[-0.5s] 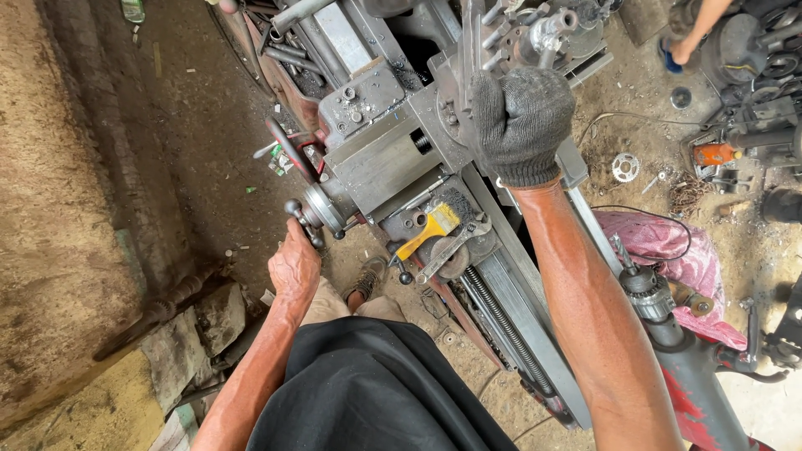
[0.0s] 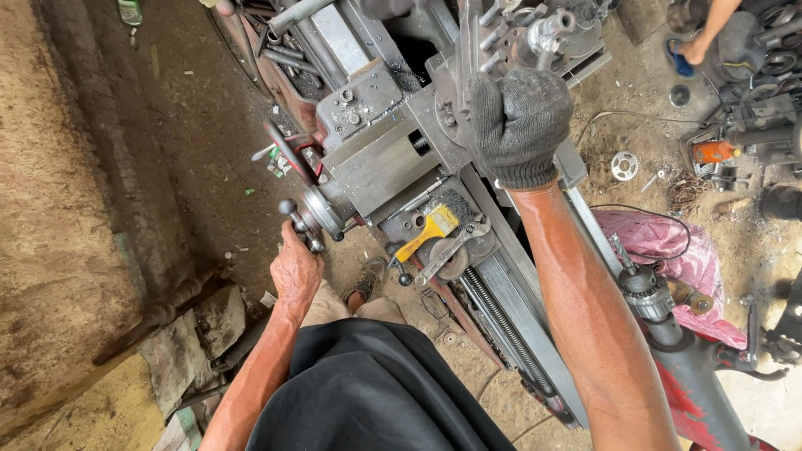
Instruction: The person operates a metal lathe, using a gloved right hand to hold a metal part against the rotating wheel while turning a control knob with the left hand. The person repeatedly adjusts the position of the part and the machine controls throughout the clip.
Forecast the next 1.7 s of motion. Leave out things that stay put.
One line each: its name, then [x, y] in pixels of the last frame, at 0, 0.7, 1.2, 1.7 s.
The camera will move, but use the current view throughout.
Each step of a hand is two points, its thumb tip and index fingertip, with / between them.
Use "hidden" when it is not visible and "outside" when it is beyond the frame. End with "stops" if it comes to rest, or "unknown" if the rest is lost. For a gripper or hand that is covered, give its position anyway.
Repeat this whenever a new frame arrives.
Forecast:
long flat metal part: [467, 53] [471, 53] [478, 33] [485, 19]
left hand: [311, 253]/[288, 222] [312, 248]/[292, 225] [303, 240]/[300, 245] [301, 227]/[298, 209]
right hand: [481, 79]/[493, 117] [486, 77]/[490, 107] [490, 69]/[494, 98] [493, 65]/[499, 106]

